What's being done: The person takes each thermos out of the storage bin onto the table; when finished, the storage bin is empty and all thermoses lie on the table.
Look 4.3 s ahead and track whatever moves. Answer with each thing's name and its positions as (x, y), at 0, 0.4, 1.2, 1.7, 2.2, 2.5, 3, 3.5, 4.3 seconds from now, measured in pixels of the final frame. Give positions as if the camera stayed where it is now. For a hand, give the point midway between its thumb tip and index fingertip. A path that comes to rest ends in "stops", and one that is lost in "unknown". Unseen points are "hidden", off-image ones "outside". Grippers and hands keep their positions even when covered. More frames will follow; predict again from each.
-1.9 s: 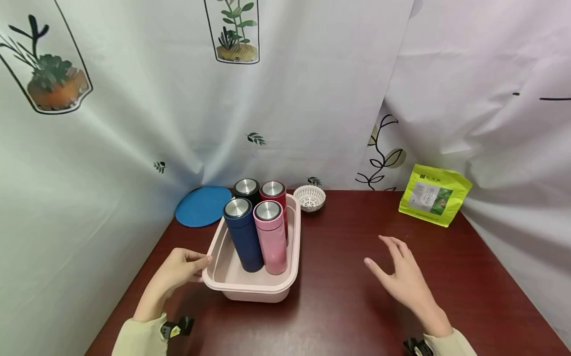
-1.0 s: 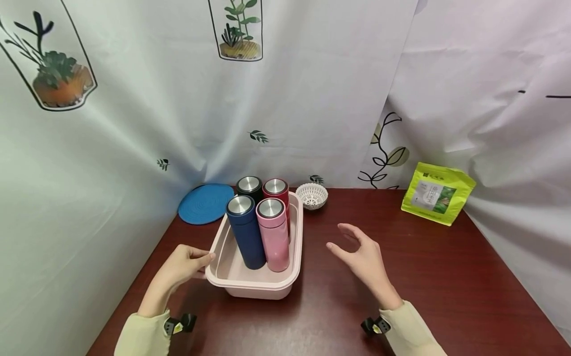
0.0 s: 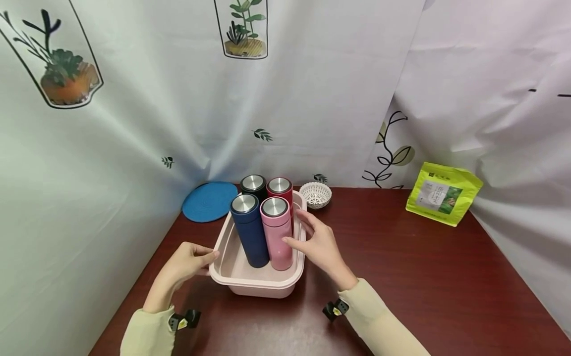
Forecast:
pink thermos: (277, 233) (277, 234) (278, 234) (281, 230) (287, 223) (290, 217) (300, 209) (322, 197) (338, 199)
right hand: (286, 226) (276, 225) (275, 228) (277, 224) (283, 221) (287, 216) (299, 210) (322, 198) (339, 198)

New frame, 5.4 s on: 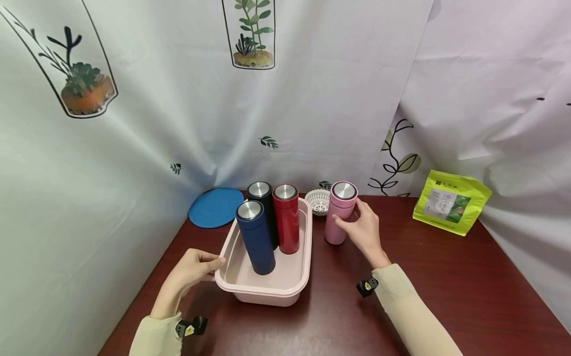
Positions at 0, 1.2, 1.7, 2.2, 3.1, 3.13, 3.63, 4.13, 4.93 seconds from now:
right hand: (339, 209) (340, 205) (347, 204) (343, 202) (314, 206) (312, 206) (297, 206) (288, 207) (282, 209)

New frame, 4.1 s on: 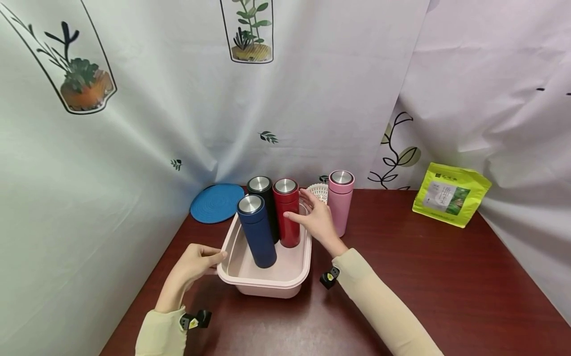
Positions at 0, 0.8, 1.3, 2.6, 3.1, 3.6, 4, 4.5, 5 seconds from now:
red thermos: (288, 213) (287, 213) (289, 213) (292, 211) (293, 212) (299, 213) (308, 212) (322, 209) (338, 208)
right hand: (288, 202) (282, 204) (284, 204) (285, 205) (287, 207) (296, 209) (306, 211) (320, 213) (337, 212)

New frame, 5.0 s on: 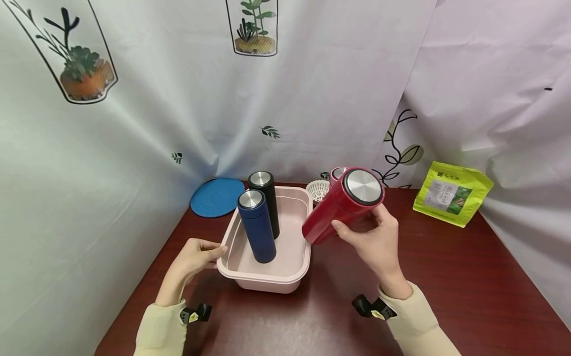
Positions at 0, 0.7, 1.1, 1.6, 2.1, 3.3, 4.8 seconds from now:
red thermos: (341, 206) (356, 203) (357, 206) (362, 206) (369, 204) (377, 204) (377, 205)
right hand: (340, 210) (355, 203) (355, 204) (361, 203) (367, 199) (377, 195) (387, 202)

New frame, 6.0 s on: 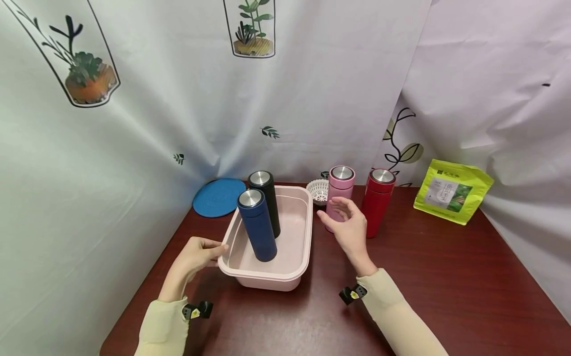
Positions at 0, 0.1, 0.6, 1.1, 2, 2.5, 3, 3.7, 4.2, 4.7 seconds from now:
blue thermos: (258, 225) (258, 225) (258, 225) (258, 225) (257, 225) (257, 225) (258, 226) (262, 227) (274, 225) (286, 219)
right hand: (323, 207) (318, 208) (301, 208) (280, 215) (255, 220) (250, 220) (249, 221) (255, 220) (267, 220) (281, 213)

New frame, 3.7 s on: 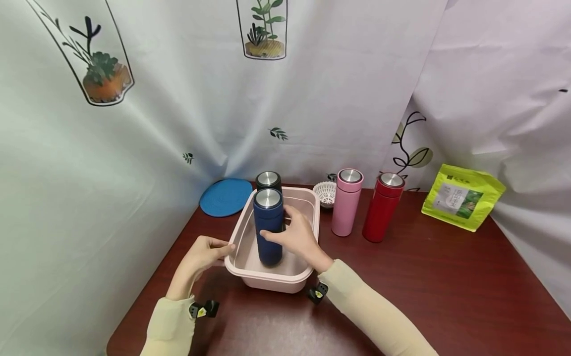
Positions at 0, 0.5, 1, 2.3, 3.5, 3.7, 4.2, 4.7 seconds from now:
blue thermos: (269, 227) (281, 226) (294, 220) (337, 199) (379, 196) (382, 196) (397, 197) (404, 201)
right hand: (263, 220) (274, 220) (289, 215) (338, 200) (382, 195) (384, 195) (398, 196) (405, 199)

